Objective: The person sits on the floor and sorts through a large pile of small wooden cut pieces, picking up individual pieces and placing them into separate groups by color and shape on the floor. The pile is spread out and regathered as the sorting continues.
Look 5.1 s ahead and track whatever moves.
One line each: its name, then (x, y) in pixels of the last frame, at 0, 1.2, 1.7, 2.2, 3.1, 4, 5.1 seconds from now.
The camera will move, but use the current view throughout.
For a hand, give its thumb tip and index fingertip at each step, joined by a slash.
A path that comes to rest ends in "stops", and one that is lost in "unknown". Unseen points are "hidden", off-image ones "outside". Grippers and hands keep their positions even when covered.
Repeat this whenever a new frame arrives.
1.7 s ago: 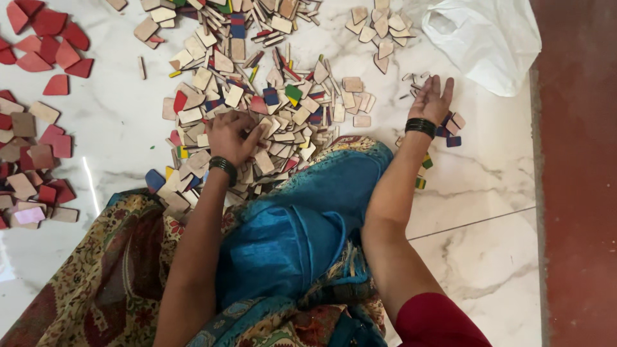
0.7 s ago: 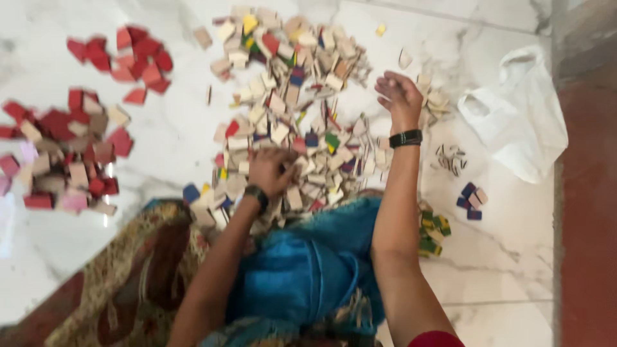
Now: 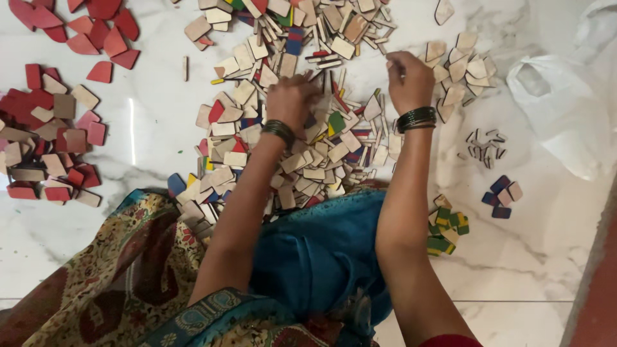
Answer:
left hand: (315, 97)/(317, 92) (315, 92)/(310, 86) (293, 70)/(300, 54) (266, 59)/(293, 62) (300, 84)/(298, 78) (279, 70)/(297, 74) (269, 65)/(297, 67)
right hand: (390, 62)/(388, 57) (390, 67)/(399, 29) (351, 66)/(355, 61) (362, 61)/(344, 45) (343, 71)/(333, 67) (333, 77)/(335, 75) (353, 81)/(334, 76)

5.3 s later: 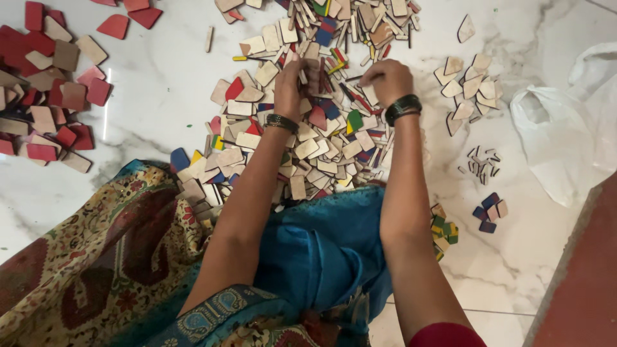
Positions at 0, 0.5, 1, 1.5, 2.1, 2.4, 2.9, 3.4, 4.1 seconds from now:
bunch of thin wooden sticks: (304, 77) (304, 99) (303, 97) (300, 98) (298, 98) (298, 100) (297, 100) stops
left hand: (292, 52)/(315, 64) (300, 91)/(311, 88) (300, 86)/(311, 84) (297, 84)/(309, 83) (293, 78)/(307, 80) (294, 80)/(308, 82) (294, 81)/(306, 83) (270, 71)/(302, 73) (271, 70)/(303, 83)
right hand: (376, 77)/(361, 73) (373, 62)/(362, 52) (361, 68)/(354, 63) (363, 72)/(363, 67) (386, 73)/(374, 60) (394, 69)/(382, 42) (373, 73)/(363, 71) (359, 77)/(361, 78) (371, 63)/(374, 27)

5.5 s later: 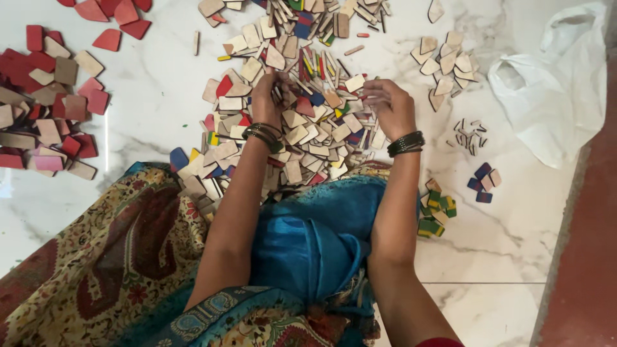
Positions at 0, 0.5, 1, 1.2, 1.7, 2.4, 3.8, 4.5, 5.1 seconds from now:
bunch of thin wooden sticks: (280, 93) (329, 74) (452, 133) (461, 141) (465, 136) stops
large pile of mixed wooden pieces: (294, 108) (294, 108) (294, 108) (294, 108) (294, 108) (290, 113) (287, 109) (282, 111) (289, 100)
left hand: (268, 68)/(283, 77) (310, 63)/(332, 66) (398, 116)/(400, 96) (346, 112)/(353, 86) (307, 100)/(315, 92) (225, 97)/(219, 86) (253, 114)/(250, 87) (233, 91)/(240, 70) (266, 43)/(263, 30)
right hand: (383, 101)/(368, 85) (377, 70)/(358, 56) (479, 136)/(465, 116) (490, 149)/(479, 126) (430, 83)/(427, 72) (371, 100)/(367, 80) (375, 85)/(360, 61) (345, 90)/(329, 67) (368, 72)/(355, 59)

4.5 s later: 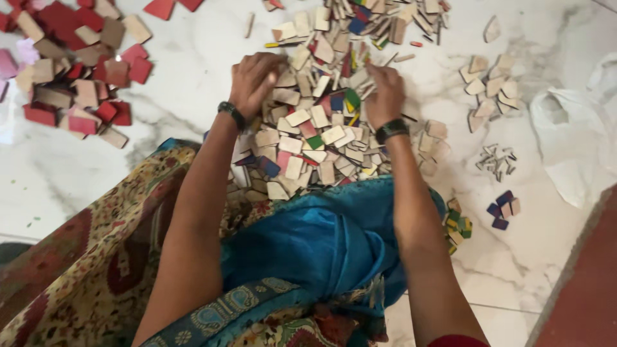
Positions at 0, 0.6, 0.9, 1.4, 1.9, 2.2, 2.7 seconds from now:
yellow wooden piece: hidden hidden hidden hidden (299, 94) (313, 122) (336, 125)
large pile of mixed wooden pieces: (318, 106) (329, 97) (331, 98) (329, 85) (330, 93) stops
left hand: (274, 78)/(282, 56) (316, 34)/(315, 20) (352, 25)/outside (320, 136)/(335, 124) (308, 104)/(315, 84) (313, 97)/(330, 97) (319, 116)/(320, 116)
right hand: (381, 94)/(370, 68) (407, 79)/(397, 64) (422, 73)/(416, 59) (419, 63)/(412, 53) stops

